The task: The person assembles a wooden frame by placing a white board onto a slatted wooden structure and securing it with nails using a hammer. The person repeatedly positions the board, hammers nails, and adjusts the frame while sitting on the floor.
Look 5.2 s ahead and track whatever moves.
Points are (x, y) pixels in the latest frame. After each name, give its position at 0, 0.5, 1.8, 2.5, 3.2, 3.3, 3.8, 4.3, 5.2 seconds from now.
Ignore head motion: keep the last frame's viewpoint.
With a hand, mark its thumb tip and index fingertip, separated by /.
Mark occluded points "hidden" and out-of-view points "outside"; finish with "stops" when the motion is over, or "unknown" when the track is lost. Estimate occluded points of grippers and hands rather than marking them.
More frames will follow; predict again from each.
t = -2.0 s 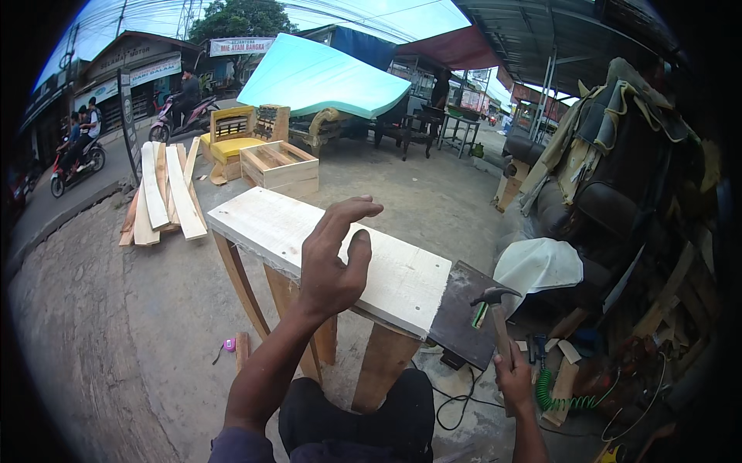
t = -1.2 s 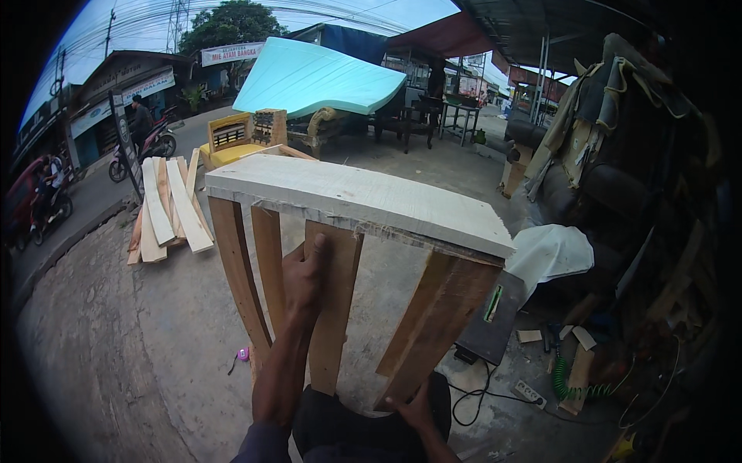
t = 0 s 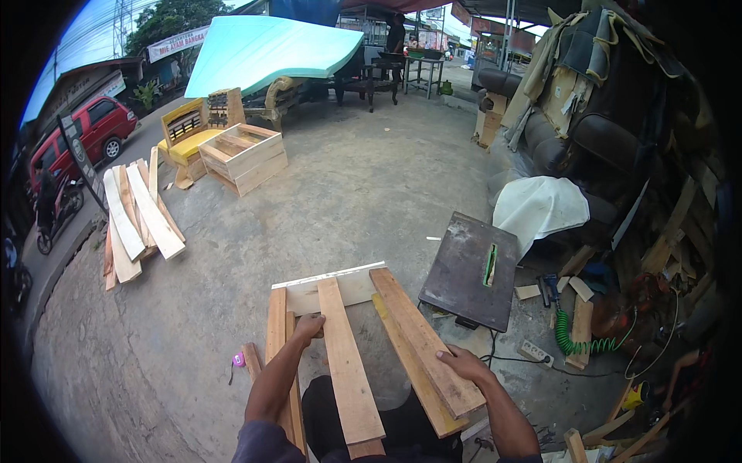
slatted wooden frame: (348, 353) (352, 357) (316, 280) (323, 280) (339, 305) (339, 310) (318, 337) (301, 350) (289, 287)
curved white board: hidden hidden outside outside (623, 366) (613, 281) (297, 229) (290, 224) (305, 194)
left hand: (324, 319)/(322, 320) (280, 400)/(285, 397) (209, 264)/(189, 251) (214, 296)/(223, 284) (213, 343)/(221, 319) (221, 337)/(230, 316) (219, 329)/(221, 307) (183, 333)/(181, 289) (131, 308)/(142, 270)
right hand: (436, 356)/(440, 350) (452, 383)/(453, 375) outside outside (617, 403)/(644, 367) (617, 356)/(634, 312) (286, 262)/(245, 240) (274, 260)/(242, 236) (365, 353)/(357, 338)

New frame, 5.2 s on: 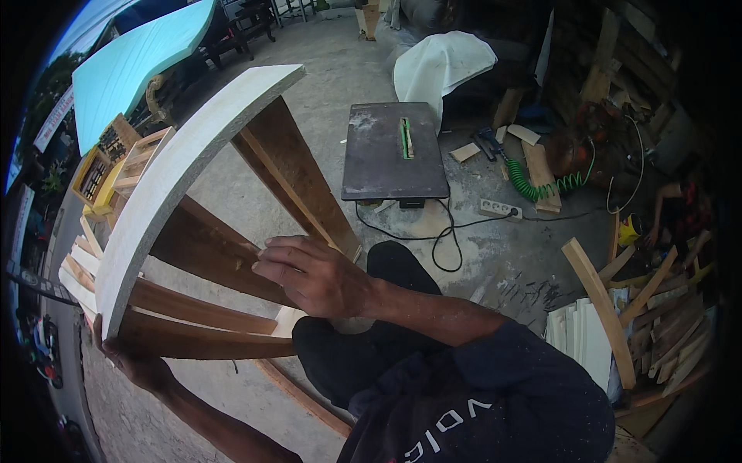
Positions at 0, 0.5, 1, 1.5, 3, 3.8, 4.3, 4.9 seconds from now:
slatted wooden frame: (215, 255) (235, 256) (238, 263) (235, 289) (216, 291) (199, 306) (201, 303) (195, 308)
curved white board: (180, 168) (135, 179) (188, 172) (163, 193) (154, 200) (136, 221) (138, 218) (132, 226)
claw hammer: (488, 334) (488, 334) (488, 334) hidden (433, 262) (42, 295) (45, 297) (53, 312)
metal nail: hidden hidden hidden (142, 321) (92, 294) (90, 303) (102, 312) (102, 312)
left hand: (101, 348)/(98, 315) (84, 353)/(85, 321) (101, 346)/(95, 316) (100, 320)/(115, 305) (110, 290)/(117, 283) (112, 296)/(117, 288) (131, 302)/(116, 294) (130, 304)/(112, 294)
right hand: (284, 280)/(263, 269) (505, 303)/(511, 297) (497, 277)/(499, 270) (156, 284)/(151, 272) (448, 252)/(449, 232) (95, 247)/(79, 210) (96, 236)/(85, 195) (114, 232)/(93, 194)

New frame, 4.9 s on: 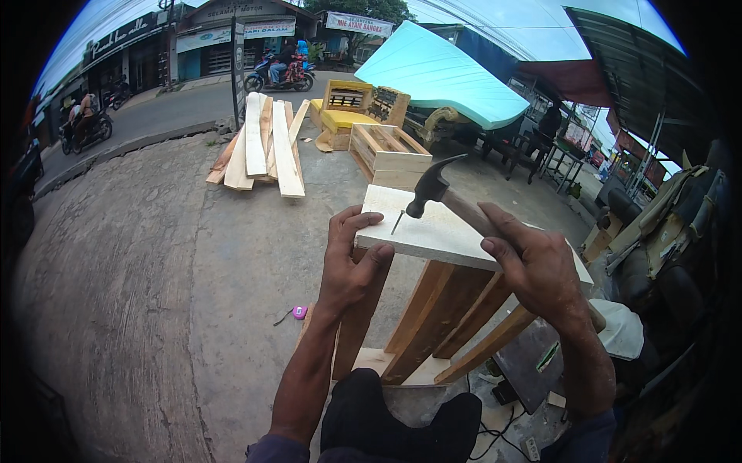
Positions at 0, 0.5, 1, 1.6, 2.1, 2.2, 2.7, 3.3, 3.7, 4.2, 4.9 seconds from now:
claw hammer: (468, 212) (570, 161) (500, 185) (504, 222) (486, 273) (465, 342) (431, 304) (437, 294) (467, 233) (507, 303) (410, 449)
left hand: (394, 249)/(380, 218) (395, 251)/(379, 217) (402, 253)/(381, 213) (360, 225)/(360, 206) (383, 203)/(392, 211) (388, 202)/(398, 212) (381, 203)/(392, 211) (380, 205)/(390, 211) (382, 208)/(388, 214) (369, 208)/(380, 215) (333, 185)/(344, 186)
right hand: (492, 238)/(496, 195) (525, 207)/(536, 172) (510, 225)/(517, 180) (495, 258)/(509, 236) (477, 311)/(486, 273) (453, 334)/(459, 315) (433, 331)/(435, 298) (432, 319)/(437, 284) (485, 265)/(487, 222) (483, 336)/(491, 317) outside/(430, 456)

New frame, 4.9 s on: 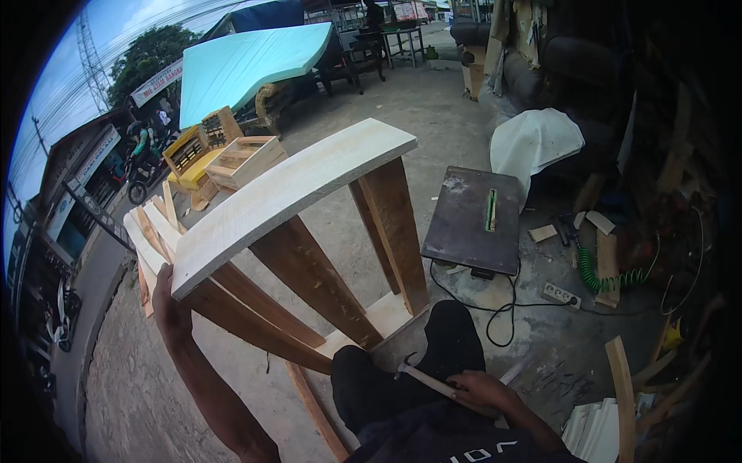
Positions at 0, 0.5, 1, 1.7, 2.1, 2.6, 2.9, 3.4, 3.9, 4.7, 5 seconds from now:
slatted wooden frame: (311, 278) (331, 279) (326, 273) (312, 288) stops
curved white board: (292, 194) (262, 187) (281, 189) (284, 198) stops
claw hammer: (436, 383) (374, 354) (374, 354) (374, 354) (371, 348) (408, 351) (442, 282) (268, 129) (320, 117) (285, 101) (256, 119)
metal nail: hidden hidden hidden (413, 337) (252, 264) (256, 213) (258, 209) (252, 204) (245, 217) stops
left hand: (162, 272)/(174, 262) (233, 241)/(232, 229) (211, 239)/(221, 227) (413, 358)/(409, 336) (280, 260)/(276, 255) (268, 196)/(264, 197) (273, 192)/(267, 193) (275, 199)/(270, 197) (277, 226)/(249, 219) (256, 236)/(263, 228) (257, 235)/(265, 228)
right hand: (454, 396)/(449, 381) (508, 368)/(508, 366) (526, 397)/(531, 395) (410, 342)/(414, 332) (368, 342)/(372, 351) (400, 343)/(403, 337) (455, 310)/(457, 279) (340, 158)/(312, 109) (382, 160)/(362, 105) (344, 153)/(326, 99) (321, 142)/(296, 92)

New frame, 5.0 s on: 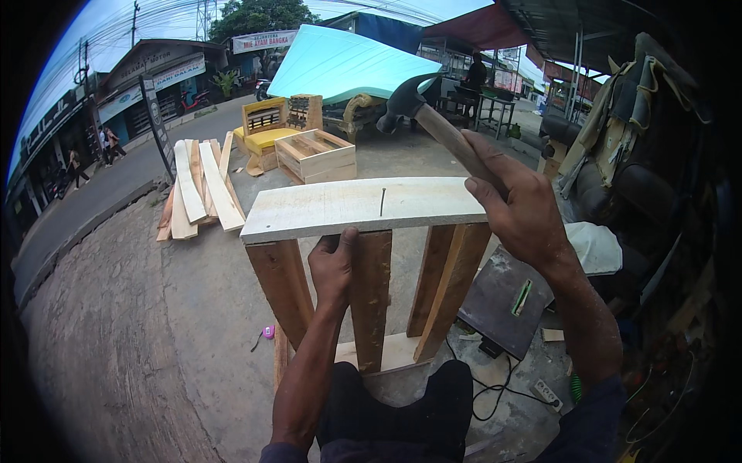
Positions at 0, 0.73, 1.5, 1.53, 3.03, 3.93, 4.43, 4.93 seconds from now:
curved white board: (371, 206) (368, 205) hidden hidden (375, 205) (381, 207) (367, 206) (359, 188)
claw hammer: (450, 139) (449, 180) (445, 182) (448, 173) (548, 111) (496, 128) (454, 240) (454, 460)
left hand: (352, 225)/(351, 223) (343, 209)/(347, 209) unknown
right hand: (472, 183)/(469, 133) (474, 216)/(470, 173) (479, 208)/(472, 163) (484, 199)/(480, 153) (497, 180)/(499, 140) (487, 198)/(483, 151) (482, 273)/(475, 234) (458, 461)/outside

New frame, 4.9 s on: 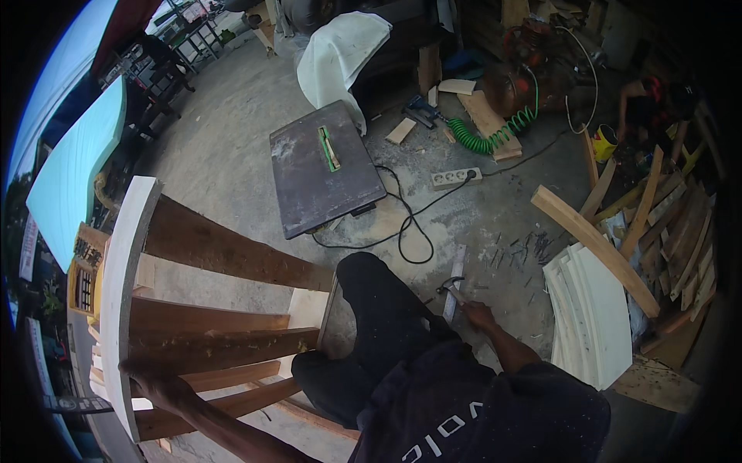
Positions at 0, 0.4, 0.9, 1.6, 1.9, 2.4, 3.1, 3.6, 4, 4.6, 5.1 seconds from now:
slatted wooden frame: (220, 330) (219, 327) (209, 345) (209, 345) (209, 345) (209, 345) (209, 345) (203, 346) (206, 360) (211, 351) (209, 353)
curved white board: (117, 303) (115, 302) (128, 299) (128, 299) (128, 299) (128, 299) (124, 303) (128, 291) (128, 304) (132, 293) (137, 287)
claw hammer: (460, 300) (465, 313) (457, 299) (443, 276) (436, 264) (93, 299) hidden (88, 328) (33, 287) (114, 322) (166, 257)
metal nail: hidden hidden (364, 301) (94, 359) (102, 346) (104, 353) (115, 358) stops
left hand: (125, 367)/(128, 353) (122, 369)/(123, 359) (349, 326)/(332, 304) (102, 351)/(109, 349) (109, 343)/(114, 341) (111, 342)/(116, 339) (107, 398)/(103, 403) (123, 406)/(119, 399) (121, 412)/(116, 401) (125, 409)/(122, 402) (131, 420)/(131, 426)
right hand: (461, 302)/(465, 307) (483, 275)/(488, 273) (376, 299)/(381, 290) (462, 313)/(467, 306) (441, 280)/(445, 273) (140, 303)/(99, 274) (47, 299)/(30, 247) (92, 308)/(60, 273) (55, 302)/(50, 243) (134, 314)/(120, 278) (210, 289)/(211, 262)

